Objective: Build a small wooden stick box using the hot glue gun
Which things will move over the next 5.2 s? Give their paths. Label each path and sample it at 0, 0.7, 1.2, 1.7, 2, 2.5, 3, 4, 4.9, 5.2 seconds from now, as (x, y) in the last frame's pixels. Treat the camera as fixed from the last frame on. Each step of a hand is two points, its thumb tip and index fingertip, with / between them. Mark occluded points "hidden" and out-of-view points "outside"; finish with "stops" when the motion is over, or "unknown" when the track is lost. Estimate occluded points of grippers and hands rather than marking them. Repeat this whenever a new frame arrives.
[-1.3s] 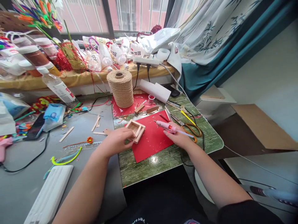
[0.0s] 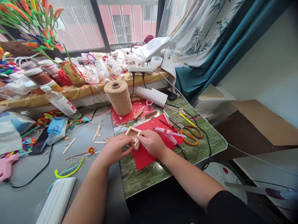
left hand: (132, 146)/(135, 145) (135, 148)/(137, 148) (135, 148)/(137, 147) (135, 149)/(138, 148) (136, 148)/(139, 148) (136, 149)/(138, 149) (137, 149)/(138, 148) (132, 149)/(134, 149) (133, 144)/(134, 143) (137, 147)/(136, 129)
right hand: (139, 140)/(137, 140) (142, 141)/(137, 140) (142, 141)/(138, 140) (142, 141)/(139, 141) (143, 142)/(139, 141) (145, 135)/(142, 130) (145, 132)/(142, 132) (145, 135)/(142, 135) (145, 136)/(144, 135) (143, 140)/(143, 141)

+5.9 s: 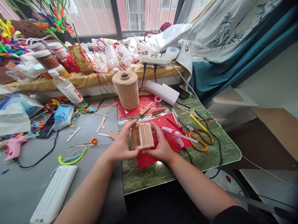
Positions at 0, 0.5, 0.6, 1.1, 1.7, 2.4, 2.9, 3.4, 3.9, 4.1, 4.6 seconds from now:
small wooden stick box: (142, 136) (150, 135) (149, 136) (149, 140) (148, 138) (149, 135) (148, 138) (148, 135) (151, 131) (137, 123) (141, 137)
left hand: (138, 148)/(136, 122) (140, 147)/(138, 120) (138, 146)/(140, 124) (141, 157)/(143, 126) (141, 152)/(142, 125) (137, 148)/(139, 125) (138, 143)/(142, 122) (136, 143)/(144, 122) (142, 148)/(135, 117) (136, 136)/(120, 111) (140, 146)/(136, 121)
right hand: (143, 152)/(151, 123) (145, 149)/(157, 124) (144, 152)/(157, 125) (144, 157)/(155, 128) (145, 157)/(154, 126) (151, 149)/(156, 123) (140, 160)/(152, 128) (142, 159)/(151, 126) (146, 151)/(155, 121) (140, 149)/(140, 138) (139, 162)/(143, 163)

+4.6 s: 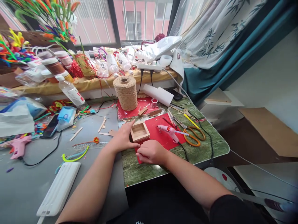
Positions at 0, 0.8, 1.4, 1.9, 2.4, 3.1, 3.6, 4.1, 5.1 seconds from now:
small wooden stick box: (140, 131) (135, 134) stops
pale pink hot glue gun: (168, 130) (169, 131) (168, 131) (168, 131) (167, 126) (155, 122) (162, 131) (160, 132) (159, 130)
wooden craft stick: (105, 134) (108, 134) (104, 124) (112, 123) (123, 121) (124, 120) (134, 125) (134, 127) (138, 127)
brown cardboard piece: (113, 133) (116, 136) (113, 127) (94, 120) stops
left hand: (139, 142)/(136, 119) (106, 136)/(107, 132) (102, 127)/(104, 125) (113, 126)/(113, 128) (126, 125)/(126, 126) (127, 123)/(126, 125) (134, 130)/(136, 128) (139, 135)/(141, 135) (140, 144)/(143, 129)
right hand: (138, 154)/(142, 156) (178, 138)/(178, 138) (176, 138)/(178, 135) (170, 141)/(171, 132) (163, 131)/(163, 128) (151, 127)/(150, 127) (158, 135)/(157, 136) (154, 137)/(153, 133) (154, 135)/(151, 130)

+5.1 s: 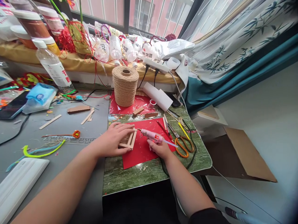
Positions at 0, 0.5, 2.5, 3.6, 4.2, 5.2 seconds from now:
pale pink hot glue gun: (153, 136) (151, 138) (152, 138) (151, 139) (152, 137) (150, 146)
left hand: (130, 149)/(136, 132) (130, 149)/(136, 132) (130, 148)/(134, 134) (130, 148)/(132, 137) (130, 148)/(132, 137) (126, 147)/(128, 137)
right hand: (147, 141)/(144, 134) (146, 141)/(143, 136) (145, 141)/(143, 137) (145, 141)/(145, 141) (145, 140)/(143, 135) (145, 152)/(142, 150)

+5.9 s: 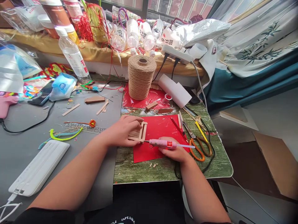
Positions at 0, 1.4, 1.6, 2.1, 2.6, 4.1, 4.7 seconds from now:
pale pink hot glue gun: (163, 144) (166, 139) (166, 136) (169, 132) hidden hidden (160, 128)
left hand: (138, 142)/(141, 131) (140, 140)/(146, 125) (142, 140)/(149, 123) (143, 141)/(151, 123) (143, 142)/(151, 123) (141, 142)/(147, 122) (142, 142)/(147, 123)
right hand: (158, 149)/(155, 148) (161, 145)/(155, 139) (162, 142)/(156, 137) (164, 137)/(162, 140) unknown

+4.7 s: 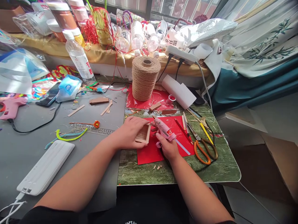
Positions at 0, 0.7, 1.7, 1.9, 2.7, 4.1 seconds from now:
small wooden stick box: (142, 133) (143, 134) (144, 133) (144, 133) (144, 133) (151, 135)
pale pink hot glue gun: (164, 130) (165, 130) (172, 130) (169, 130) (168, 129) (176, 127)
left hand: (146, 144)/(152, 125) (146, 144)/(152, 124) (148, 146)/(155, 122) (148, 144)/(155, 123) (148, 143)/(155, 125) (145, 126)/(143, 120)
right hand: (157, 134)/(155, 128) (157, 133)/(155, 129) (163, 132)/(160, 125) (161, 132)/(158, 125) (161, 132)/(157, 125) (170, 127)/(168, 127)

